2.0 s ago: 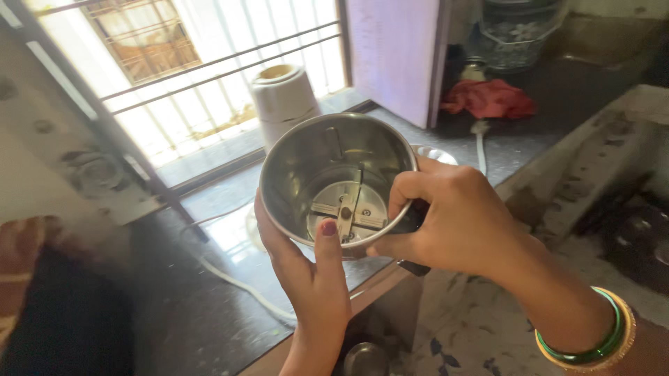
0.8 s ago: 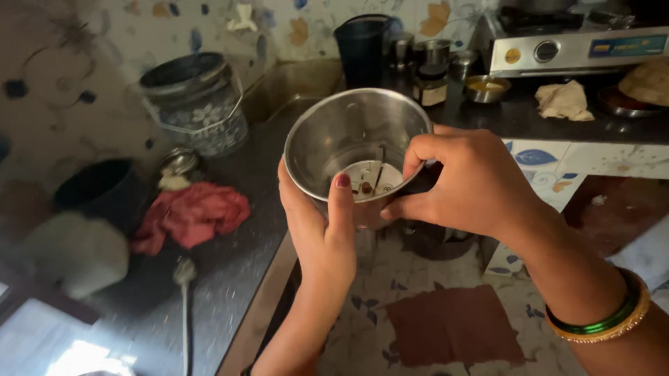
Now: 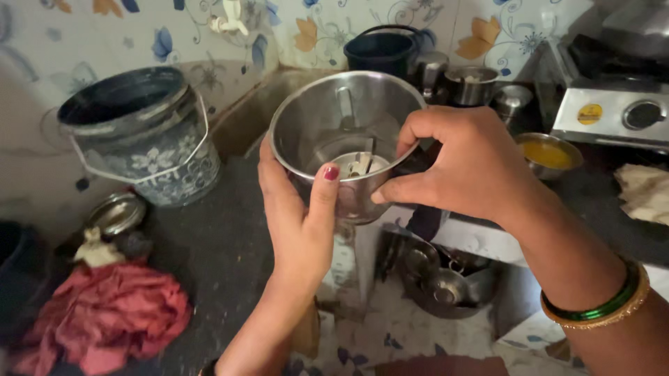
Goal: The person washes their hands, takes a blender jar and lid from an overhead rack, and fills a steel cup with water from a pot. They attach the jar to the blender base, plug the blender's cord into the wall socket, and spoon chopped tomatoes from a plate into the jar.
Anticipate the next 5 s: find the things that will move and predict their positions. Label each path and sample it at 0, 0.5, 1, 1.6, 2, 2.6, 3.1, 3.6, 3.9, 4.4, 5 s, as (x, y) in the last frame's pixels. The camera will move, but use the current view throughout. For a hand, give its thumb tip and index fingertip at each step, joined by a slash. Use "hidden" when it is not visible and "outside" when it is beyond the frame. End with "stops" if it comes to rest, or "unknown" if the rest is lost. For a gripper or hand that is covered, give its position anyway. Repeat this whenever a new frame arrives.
steel blender jar with black handle: (350, 146) (339, 75) (378, 75) (387, 61) (398, 55) (402, 58) (351, 52) (245, 79) (127, 131) hidden hidden
left hand: (330, 166)/(284, 124) (299, 75)/(295, 57) (337, 60)/(364, 83) (342, 15)/(364, 65) (355, 6)/(371, 61) (360, 10)/(378, 63) (313, 32)/(334, 63) (195, 57)/(237, 68) (39, 127)/(106, 126) unknown
right hand: (387, 196)/(410, 154) (370, 86)/(385, 60) (409, 44)/(404, 61) (427, 51)/(417, 66) (441, 54)/(427, 66) (444, 54)/(426, 74) (379, 17)/(379, 32) (266, 41)/(273, 27) (148, 87)/(153, 59) unknown

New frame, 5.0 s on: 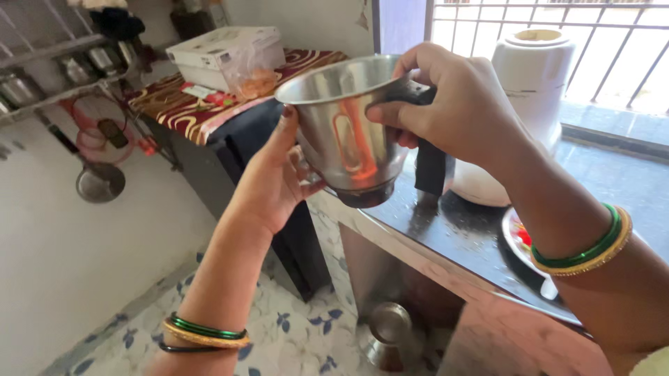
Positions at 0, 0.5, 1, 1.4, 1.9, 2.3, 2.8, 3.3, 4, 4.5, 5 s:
steel blender jar with black handle: (347, 129) (350, 125) (379, 139) (389, 143) (392, 141) (397, 131) stops
grey power cord with plug: outside outside outside outside outside outside outside outside outside outside (480, 56)
left hand: (282, 115)/(318, 124) (314, 108)/(335, 118) (352, 118)/(373, 133) (372, 118)/(388, 127) (383, 125)/(378, 120) (374, 124)/(378, 108) (507, 179)/(519, 178) outside outside outside (451, 116)/(487, 107)
right hand: (375, 113)/(392, 86) (351, 119)/(371, 103) (367, 143)/(385, 133) (375, 151)/(389, 146) (372, 151)/(390, 142) (386, 139)/(405, 128) (515, 192)/(533, 185) outside outside outside (466, 122)/(477, 113)

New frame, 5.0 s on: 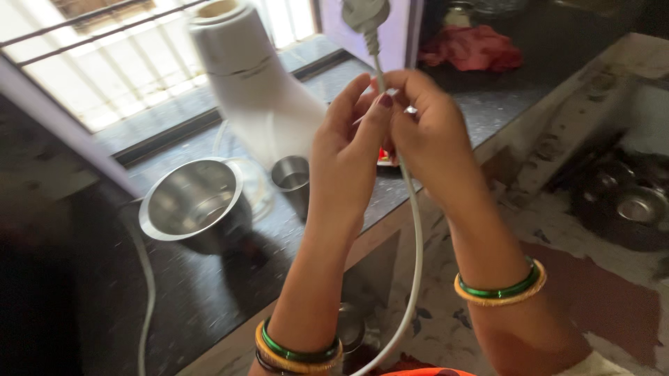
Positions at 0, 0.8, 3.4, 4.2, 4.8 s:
grey power cord with plug: (366, 13) outside hidden hidden outside
left hand: (383, 103)/(373, 76) outside outside outside outside
right hand: (382, 102)/(371, 88) outside unknown

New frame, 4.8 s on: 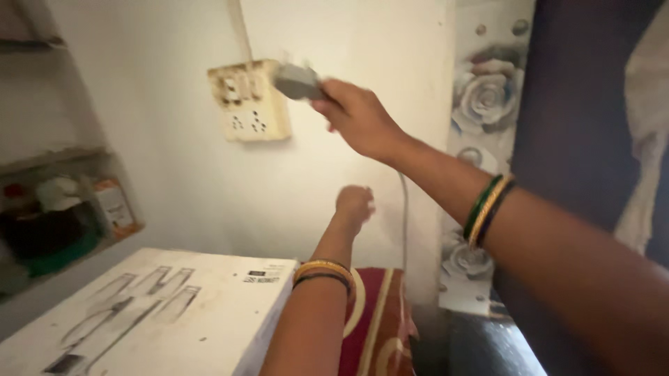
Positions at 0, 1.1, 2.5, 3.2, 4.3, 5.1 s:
grey power cord with plug: (296, 81) (275, 125) (244, 136) (239, 115) (259, 120) (255, 126)
left hand: (375, 192)/(372, 196) (287, 136)/(286, 118) (248, 125)/(256, 129) (258, 118)/(240, 124) (271, 123)/(256, 125) (267, 129)/(249, 129)
right hand: (316, 104)/(318, 103) (324, 120)/(320, 131) (268, 165)/(263, 159) (288, 200)/(283, 185) (299, 131)/(287, 102) (304, 126)/(287, 98)

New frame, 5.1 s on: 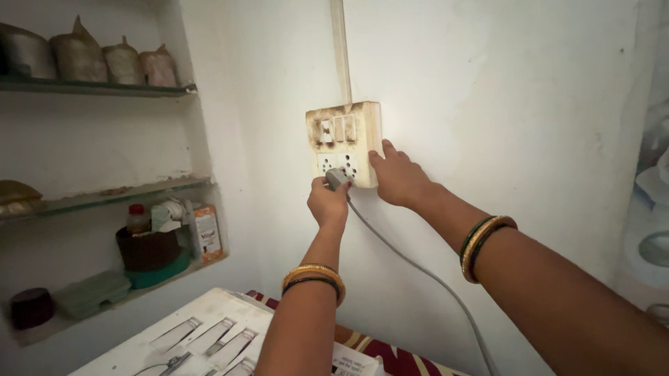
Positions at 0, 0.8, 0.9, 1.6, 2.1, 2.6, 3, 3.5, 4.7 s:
grey power cord with plug: (337, 179) (343, 176) (347, 175) (348, 172) (348, 170) (343, 169) (336, 170) (339, 170) (345, 174)
left hand: (349, 183)/(330, 181) (350, 184)/(336, 174) (343, 177)/(339, 177) (350, 209)/(344, 173) (356, 212)/(343, 167) (358, 195)/(345, 168) (344, 203)/(340, 170) (349, 173)/(332, 170) (353, 181)/(331, 166)
right hand: (391, 183)/(374, 151) (389, 181)/(370, 149) (389, 180)/(370, 149) (390, 179)/(371, 150) (391, 174)/(370, 148) (397, 172)/(376, 147) (398, 170)/(378, 146) (389, 171)/(368, 149) (387, 169)/(367, 148)

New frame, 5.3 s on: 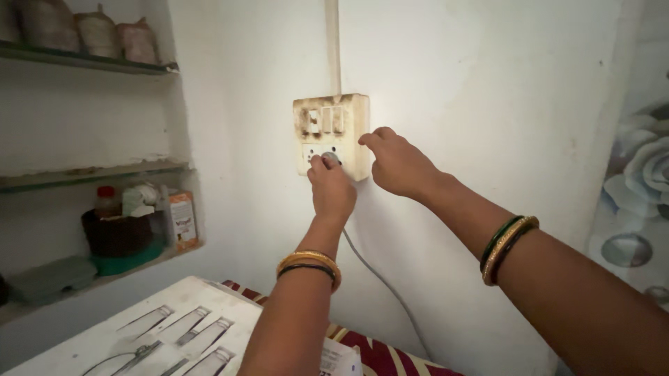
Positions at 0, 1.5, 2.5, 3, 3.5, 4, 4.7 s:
grey power cord with plug: (330, 161) (347, 181) hidden hidden hidden hidden hidden
left hand: (340, 182)/(328, 159) (370, 300)/(362, 280) unknown
right hand: (385, 163)/(364, 140) (375, 329)/(353, 249) unknown

